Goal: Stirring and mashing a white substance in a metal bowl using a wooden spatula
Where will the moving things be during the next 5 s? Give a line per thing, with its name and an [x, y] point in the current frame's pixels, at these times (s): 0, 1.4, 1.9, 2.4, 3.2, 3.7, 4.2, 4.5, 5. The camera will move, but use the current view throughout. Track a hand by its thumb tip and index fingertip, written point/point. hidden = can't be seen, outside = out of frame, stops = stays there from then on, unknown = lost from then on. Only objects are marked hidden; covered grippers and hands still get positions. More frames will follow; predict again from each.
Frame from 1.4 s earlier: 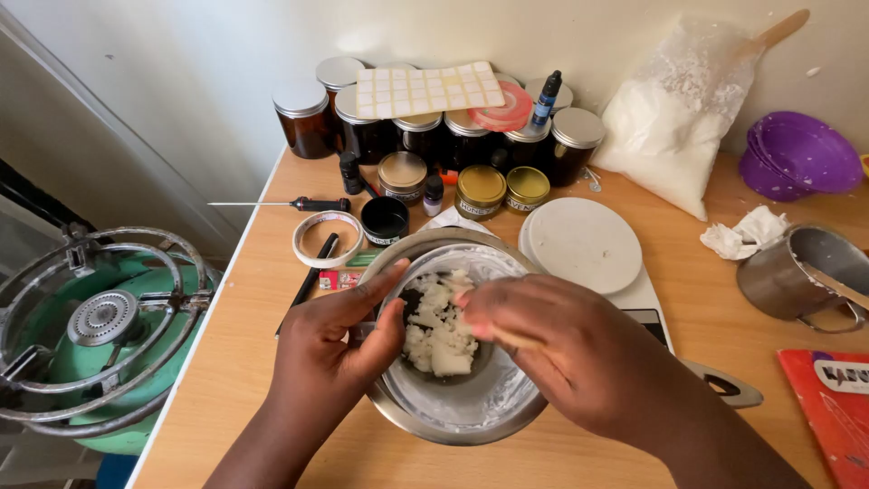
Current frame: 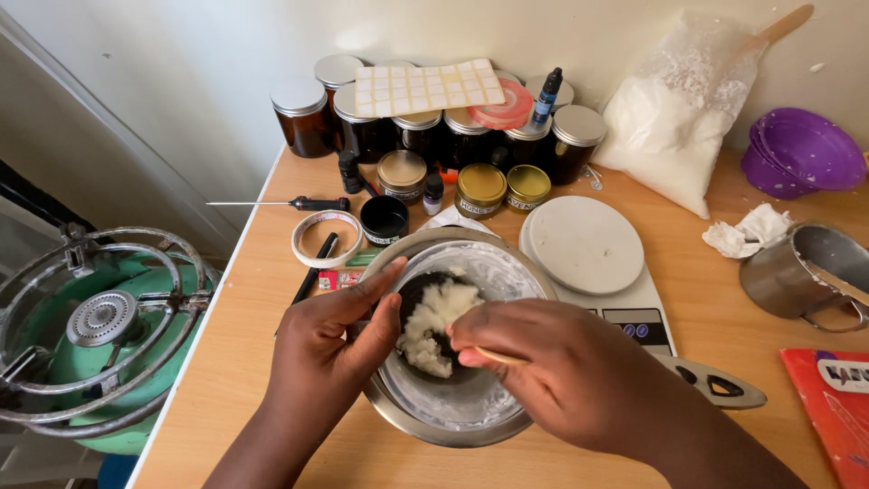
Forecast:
wooden spatula: [492, 355] [480, 323] [491, 317] [515, 328] [524, 309] [480, 309] [485, 345] [517, 308] [482, 328]
right hand: [484, 355]/[453, 346] [486, 306]/[466, 315] [501, 302]/[475, 306] [512, 326]/[492, 329] [531, 291]/[510, 294] [489, 292]/[470, 303] [475, 335]/[464, 347] [522, 312]/[500, 296] [479, 315]/[458, 329]

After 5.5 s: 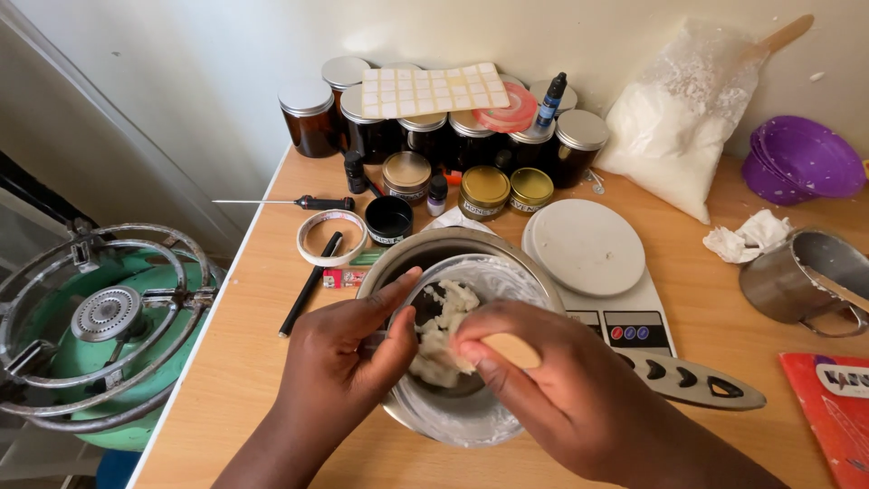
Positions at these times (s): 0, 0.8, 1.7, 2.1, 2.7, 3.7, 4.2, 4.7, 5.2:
wooden spatula: [494, 352] [480, 339] [505, 340] [512, 306] [556, 254] [666, 237] [546, 265] [632, 213] [694, 239]
clear plastic measuring jug with white wax: [467, 349] [465, 337] [461, 328] [463, 332] [467, 340] [463, 340] [465, 340] [466, 341] [461, 336]
left hand: [410, 318]/[416, 270] [407, 313]/[411, 266] [396, 304]/[402, 261] [398, 305]/[407, 265] [400, 308]/[411, 272] [394, 303]/[407, 272] [393, 301]/[406, 271] [395, 308]/[408, 274] [389, 302]/[403, 272]
right hand: [475, 352]/[455, 349] [511, 346]/[455, 348] [481, 340]/[465, 346] [522, 314]/[495, 309] [588, 219]/[573, 227] [759, 191]/[716, 195] [592, 233]/[563, 233] [681, 174]/[673, 176] outside/[820, 161]

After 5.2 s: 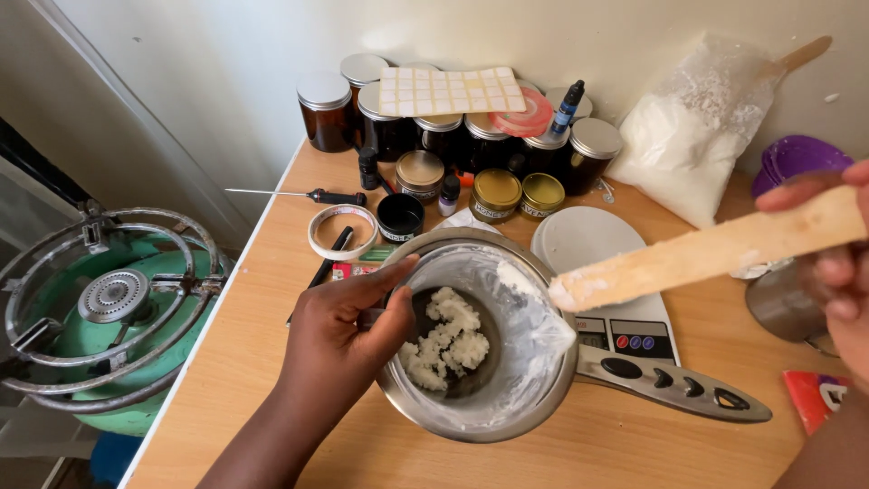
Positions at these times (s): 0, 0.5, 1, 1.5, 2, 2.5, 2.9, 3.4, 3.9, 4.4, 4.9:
wooden spatula: [713, 250] [689, 268] [668, 251] [594, 295] [527, 312] [540, 318] [552, 318] [531, 301] [495, 290] [521, 311] [554, 283]
clear plastic measuring jug with white wax: [474, 334] [472, 325] [475, 330] [477, 333] [479, 333] [479, 315] [491, 325] [491, 335] [480, 327] stops
left hand: [405, 296]/[419, 268] [404, 293]/[411, 261] [405, 294]/[415, 262] [405, 296]/[415, 265] [414, 292]/[421, 260] [428, 254]/[432, 276] [448, 263]/[453, 259] [442, 276]/[479, 277] [426, 270]/[447, 250] [427, 277]/[446, 258] [424, 278]/[442, 253]
right hand: outside/[846, 177] [739, 238]/[710, 244] [743, 229]/[719, 218] [610, 276]/[583, 276] [505, 312]/[504, 320] [496, 336]/[510, 353] [561, 320]/[547, 285] [530, 279]/[507, 284] [524, 269]/[496, 263] [533, 296]/[504, 293] [596, 260]/[566, 266]

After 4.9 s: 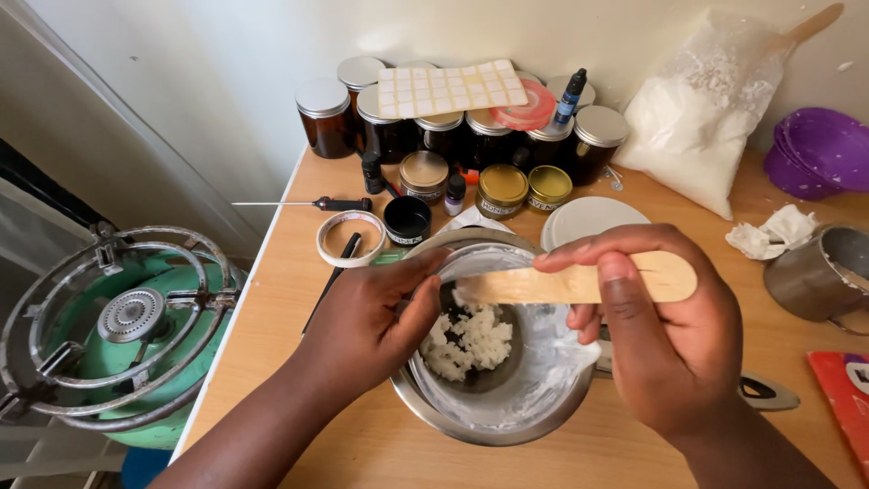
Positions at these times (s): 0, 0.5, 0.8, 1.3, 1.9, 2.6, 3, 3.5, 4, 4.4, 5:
wooden spatula: [570, 284] [569, 291] [503, 315] [501, 354] [568, 347] [519, 340] [521, 330] [498, 313] [524, 344] [511, 353] [517, 288]
right hand: [612, 259]/[581, 266] [606, 262]/[574, 273] [519, 300]/[487, 303] [520, 356]/[478, 346] [588, 352]/[549, 349] [514, 340]/[482, 340] [522, 322]/[498, 326] [512, 306]/[480, 301] [540, 340]/[500, 335] [504, 367]/[479, 364] [540, 274]/[513, 273]

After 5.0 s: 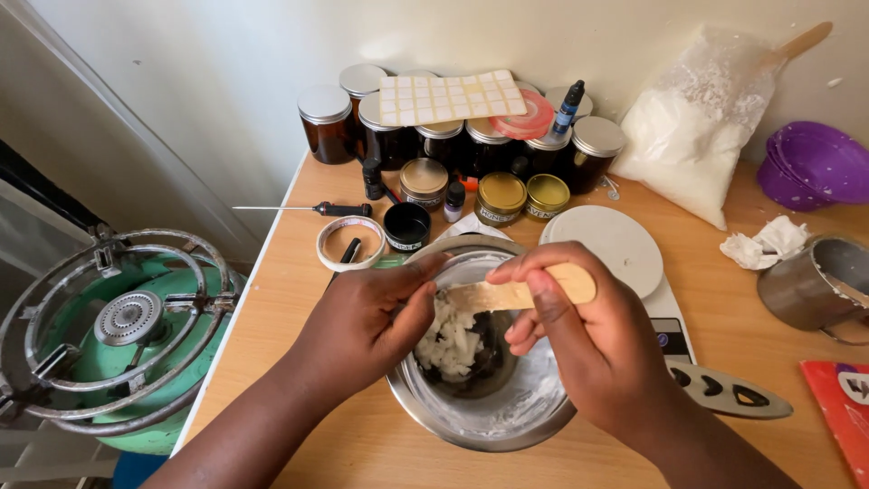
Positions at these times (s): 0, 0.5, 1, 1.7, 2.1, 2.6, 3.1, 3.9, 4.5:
wooden spatula: [516, 293] [554, 313] [510, 337] [515, 295] [519, 320] [515, 316] [524, 310] [526, 320] [563, 264]
clear plastic measuring jug with white wax: [487, 340] [487, 340] [487, 339] [499, 309] [498, 314] stops
left hand: [430, 292]/[449, 259] [429, 290]/[445, 259] [430, 293]/[447, 259] [459, 250]/[494, 249] [459, 256]/[484, 250] [454, 255]/[482, 240] [451, 261]/[489, 256] [452, 254]/[478, 238] [454, 252]/[479, 241]
right hand: [539, 280]/[512, 279] [567, 293]/[532, 310] [510, 332]/[485, 341] [520, 273]/[501, 248] [522, 312]/[519, 317] [517, 309]/[530, 317] [536, 299]/[527, 275] [525, 314]/[524, 319] [594, 251]/[565, 248]

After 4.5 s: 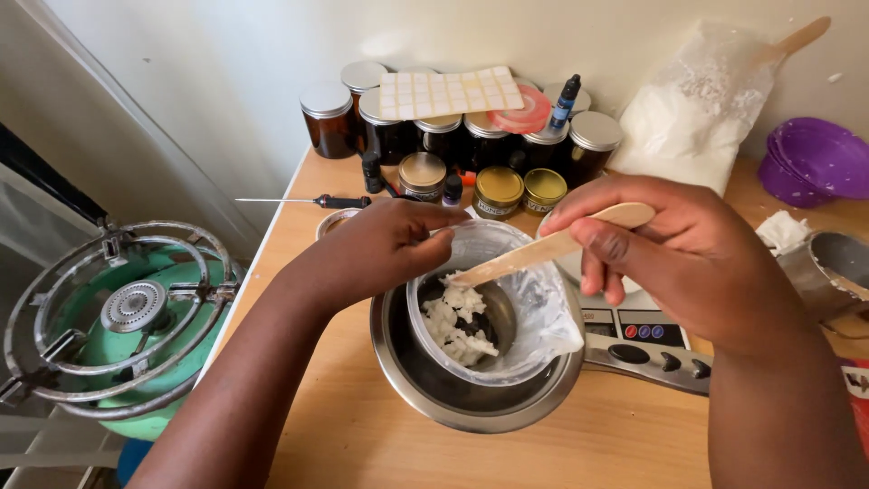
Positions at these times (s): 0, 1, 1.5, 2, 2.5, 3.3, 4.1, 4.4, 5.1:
wooden spatula: [550, 246] [560, 229] [503, 275] [515, 283] [517, 262] [507, 274] [527, 276] [507, 304] [484, 319]
clear plastic measuring jug with white wax: [492, 302] [492, 303] [494, 314] [493, 317] [492, 322] stops
left hand: [446, 237]/[472, 229] [447, 241]/[478, 227] [451, 245]/[497, 238] [449, 249]/[497, 242] [453, 253]/[495, 243] [454, 248]/[490, 240] [456, 251]/[494, 241] [456, 252]/[491, 242] [454, 255]/[499, 244]
right hand: [580, 232]/[552, 231] [601, 194]/[582, 193] [523, 246]/[503, 245] [522, 259]/[512, 265] [536, 232]/[521, 242] [514, 262]/[489, 266] [549, 249]/[518, 260] [505, 313]/[472, 302] [491, 296]/[466, 310]

